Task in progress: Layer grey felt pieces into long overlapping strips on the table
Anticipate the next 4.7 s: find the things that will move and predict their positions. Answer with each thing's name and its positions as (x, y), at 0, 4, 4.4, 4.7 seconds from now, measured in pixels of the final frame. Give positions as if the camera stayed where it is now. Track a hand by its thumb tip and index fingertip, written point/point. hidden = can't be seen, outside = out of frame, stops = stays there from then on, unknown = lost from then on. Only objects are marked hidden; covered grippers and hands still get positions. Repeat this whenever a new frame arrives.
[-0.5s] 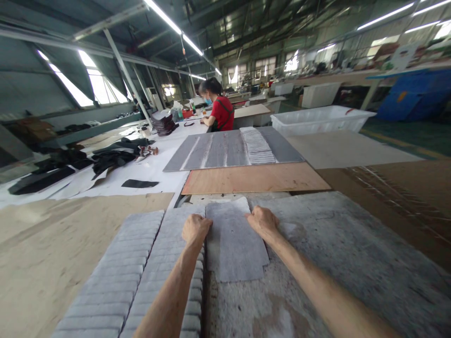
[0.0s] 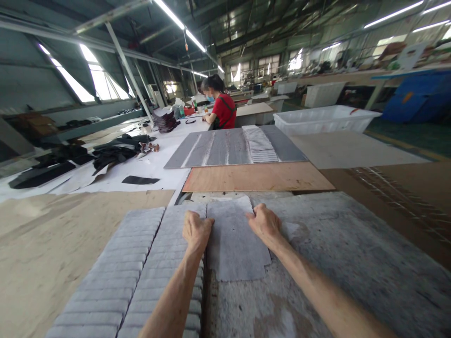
grey felt piece: (236, 238) (216, 250) stops

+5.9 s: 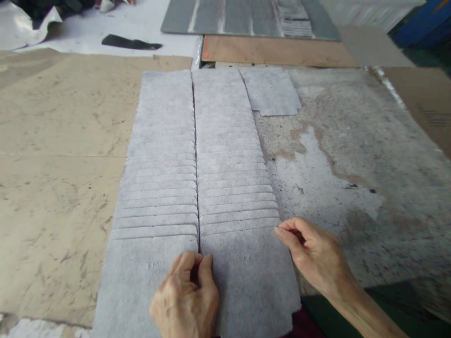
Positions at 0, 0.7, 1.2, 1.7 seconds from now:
grey felt piece: (249, 284) (248, 275) (249, 263) (247, 253)
left hand: (202, 256)/(204, 269) (207, 273)/(219, 244) unknown
right hand: (280, 226)/(282, 235) (285, 236)/(267, 228) (290, 238)/(273, 231) (274, 237)/(272, 209)

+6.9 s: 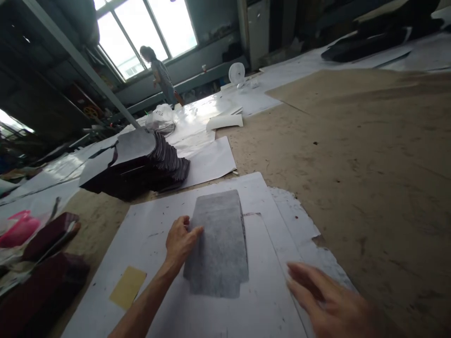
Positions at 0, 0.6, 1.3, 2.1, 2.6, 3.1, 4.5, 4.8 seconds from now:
left hand: (198, 225)/(190, 219) (201, 226)/(195, 224) (206, 219)/(202, 222) unknown

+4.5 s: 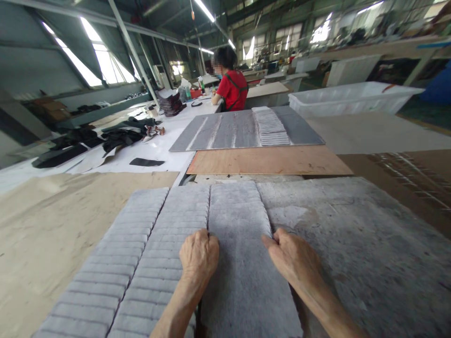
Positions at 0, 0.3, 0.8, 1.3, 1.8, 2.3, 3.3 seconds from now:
left hand: (207, 237)/(210, 245) (207, 238)/(210, 242) (208, 238)/(210, 245) (208, 238)/(211, 244) (213, 237)/(209, 242) (248, 293)/(228, 255) (253, 282)/(227, 247)
right hand: (267, 236)/(273, 246) (267, 236)/(272, 245) (267, 236)/(273, 245) (268, 237)/(273, 247) (266, 238)/(273, 247) (265, 235)/(274, 245) (247, 198)/(250, 193)

